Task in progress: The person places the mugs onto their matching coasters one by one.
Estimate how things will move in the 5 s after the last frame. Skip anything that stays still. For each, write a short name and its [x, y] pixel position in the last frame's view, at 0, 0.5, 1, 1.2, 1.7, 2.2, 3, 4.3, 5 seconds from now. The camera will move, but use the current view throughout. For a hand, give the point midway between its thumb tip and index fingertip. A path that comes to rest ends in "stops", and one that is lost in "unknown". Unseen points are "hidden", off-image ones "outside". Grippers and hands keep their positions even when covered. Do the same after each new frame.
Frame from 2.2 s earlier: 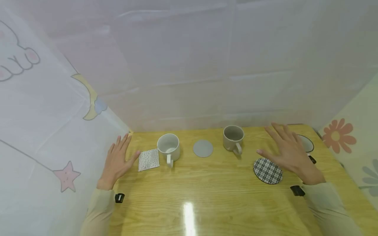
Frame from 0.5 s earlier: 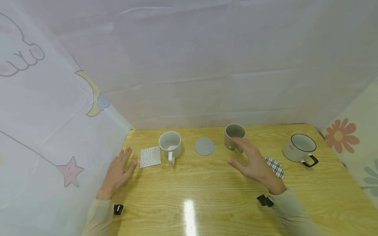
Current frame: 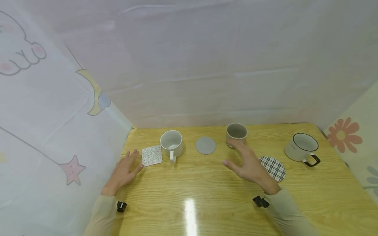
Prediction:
right hand: [229, 151] [225, 154] [218, 154] [215, 155] [207, 156] [204, 157] [197, 158] [186, 160] [180, 161]

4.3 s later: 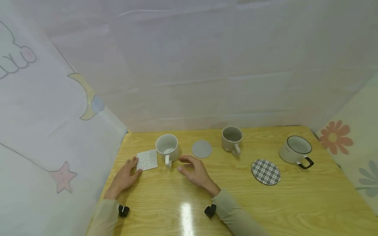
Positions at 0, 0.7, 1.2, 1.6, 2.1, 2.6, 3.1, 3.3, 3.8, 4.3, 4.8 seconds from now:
right hand: [182, 164] [176, 165] [172, 167] [170, 166] [168, 167] stops

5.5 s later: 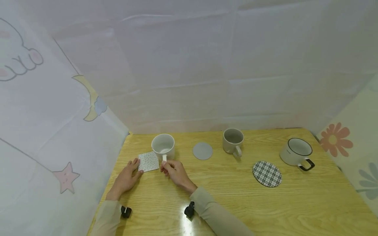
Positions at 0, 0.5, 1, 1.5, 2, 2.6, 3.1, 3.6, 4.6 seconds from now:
white mug: [164, 147] [161, 146] [158, 147] [158, 147] [155, 149] [151, 150] [149, 149] [146, 150] [143, 152]
right hand: [165, 167] [162, 167] [159, 167] [158, 168] [156, 169] [152, 170] [149, 170] [146, 169] [142, 171]

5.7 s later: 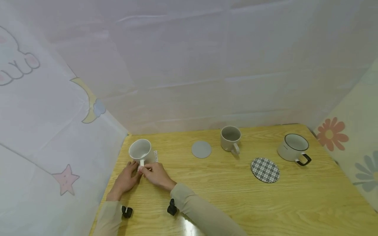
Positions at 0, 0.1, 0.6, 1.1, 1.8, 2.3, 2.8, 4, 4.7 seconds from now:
left hand: [143, 166] [143, 166] [143, 166] [143, 166] [139, 164] [133, 160] [132, 157] [148, 153] [157, 150]
right hand: [142, 172] [143, 172] [143, 172] [142, 171] [148, 166] [154, 161] [165, 156] [186, 149] [199, 146]

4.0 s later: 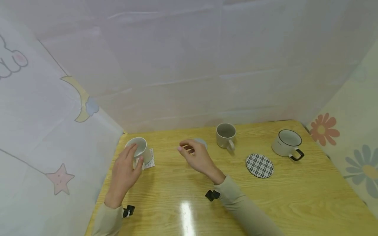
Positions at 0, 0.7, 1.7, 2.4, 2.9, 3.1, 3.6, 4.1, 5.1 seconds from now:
left hand: [143, 152] [152, 148] [161, 146] [169, 145] [174, 146] [176, 146] [180, 146] [184, 145] [190, 146]
right hand: [181, 147] [194, 144] [213, 139] [226, 138] [231, 138] [234, 138] [238, 138] [238, 141] [236, 144]

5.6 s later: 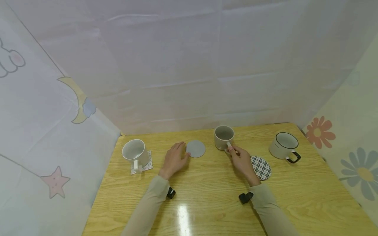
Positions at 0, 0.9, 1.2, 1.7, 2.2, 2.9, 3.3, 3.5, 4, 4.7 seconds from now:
gray mug: [224, 138] [224, 138] [224, 138] [224, 138] [224, 138] [222, 138] [220, 137] [219, 137] [217, 136] [213, 136]
right hand: [233, 148] [232, 149] [232, 149] [232, 149] [231, 150] [229, 150] [227, 150] [226, 150] [224, 149] [220, 150]

